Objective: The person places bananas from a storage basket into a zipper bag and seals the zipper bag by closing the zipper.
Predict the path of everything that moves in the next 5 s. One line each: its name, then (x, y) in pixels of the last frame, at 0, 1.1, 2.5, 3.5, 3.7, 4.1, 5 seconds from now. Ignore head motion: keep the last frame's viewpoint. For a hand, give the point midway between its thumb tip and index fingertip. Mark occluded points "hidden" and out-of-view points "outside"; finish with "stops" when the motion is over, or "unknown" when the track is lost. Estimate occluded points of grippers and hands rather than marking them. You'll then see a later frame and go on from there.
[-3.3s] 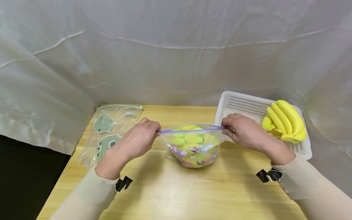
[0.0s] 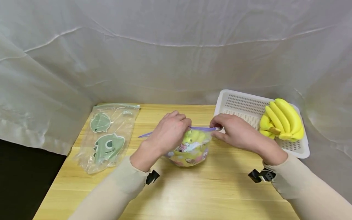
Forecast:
purple-zip cartoon bag filled with bananas: (188, 146) (190, 147) (191, 146) (193, 148) (194, 147) (197, 144) (197, 141)
left hand: (190, 128) (206, 128) (200, 126) (200, 127) (197, 128) (190, 126) (175, 122)
right hand: (212, 132) (215, 127) (223, 130) (211, 130) (212, 131) (218, 129) (222, 128)

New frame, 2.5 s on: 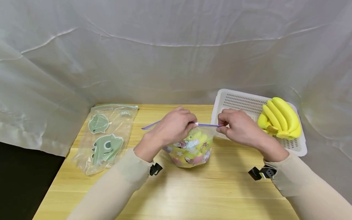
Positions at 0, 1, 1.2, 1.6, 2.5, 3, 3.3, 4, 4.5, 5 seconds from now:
purple-zip cartoon bag filled with bananas: (189, 146) (190, 148) (191, 147) (195, 144) (195, 141) (194, 141) (187, 147) (187, 145) (187, 141) (183, 132)
left hand: (198, 125) (197, 127) (194, 128) (187, 126) (173, 122) (162, 122) (153, 129) (169, 121) (188, 130) (182, 116)
right hand: (220, 129) (208, 130) (210, 131) (216, 128) (220, 127) (222, 128) (216, 131) (208, 120) (207, 114) (191, 122)

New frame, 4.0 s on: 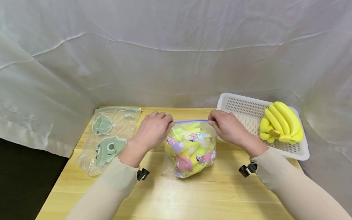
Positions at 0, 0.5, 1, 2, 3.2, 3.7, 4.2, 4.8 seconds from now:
purple-zip cartoon bag filled with bananas: (190, 147) (190, 143) (186, 134) (184, 130) (190, 122) stops
left hand: (173, 123) (192, 131) (185, 118) (186, 125) (189, 126) (187, 125) (180, 126) (144, 124)
right hand: (210, 122) (209, 116) (194, 124) (195, 131) (199, 126) (200, 124) (206, 125) (225, 123)

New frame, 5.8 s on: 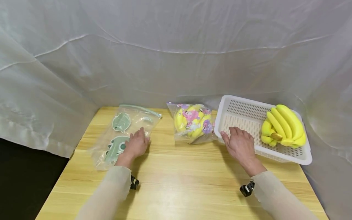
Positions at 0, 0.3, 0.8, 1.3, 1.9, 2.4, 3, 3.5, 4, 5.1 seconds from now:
green dinosaur zipper bag: (124, 137) (127, 137) (130, 137) (134, 143) (137, 146) (135, 147) (132, 138) (166, 136) (165, 137) (181, 144)
left hand: (146, 132) (150, 138) (147, 142) (144, 142) (164, 149) (168, 146) (152, 131) (167, 125) (153, 118) (175, 120)
right hand: (228, 130) (228, 130) (228, 130) (224, 128) (220, 128) (220, 128) (214, 126) (186, 122) (204, 127) (211, 129)

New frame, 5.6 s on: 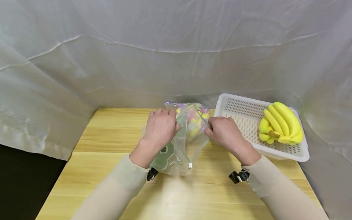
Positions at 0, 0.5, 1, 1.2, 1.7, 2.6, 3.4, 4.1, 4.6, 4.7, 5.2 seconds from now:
green dinosaur zipper bag: (175, 144) (174, 147) (174, 147) (173, 146) (172, 147) (173, 146) (171, 147) stops
large banana bunch: (284, 122) (284, 122) (284, 122) (284, 122) (284, 122) (283, 120) (268, 129) (261, 135) (262, 130) (262, 128) (239, 121)
left hand: (173, 123) (167, 123) (167, 128) (168, 127) (172, 127) stops
right hand: (212, 129) (215, 129) (211, 128) (209, 129) (207, 127) (288, 118) (272, 119) (267, 133) (266, 128) (265, 127) (247, 123)

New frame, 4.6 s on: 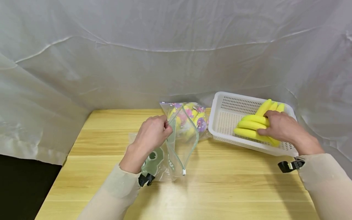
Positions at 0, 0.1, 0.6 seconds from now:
large banana bunch: (257, 128) (257, 126) (234, 119)
right hand: (262, 125) (261, 124) (243, 121)

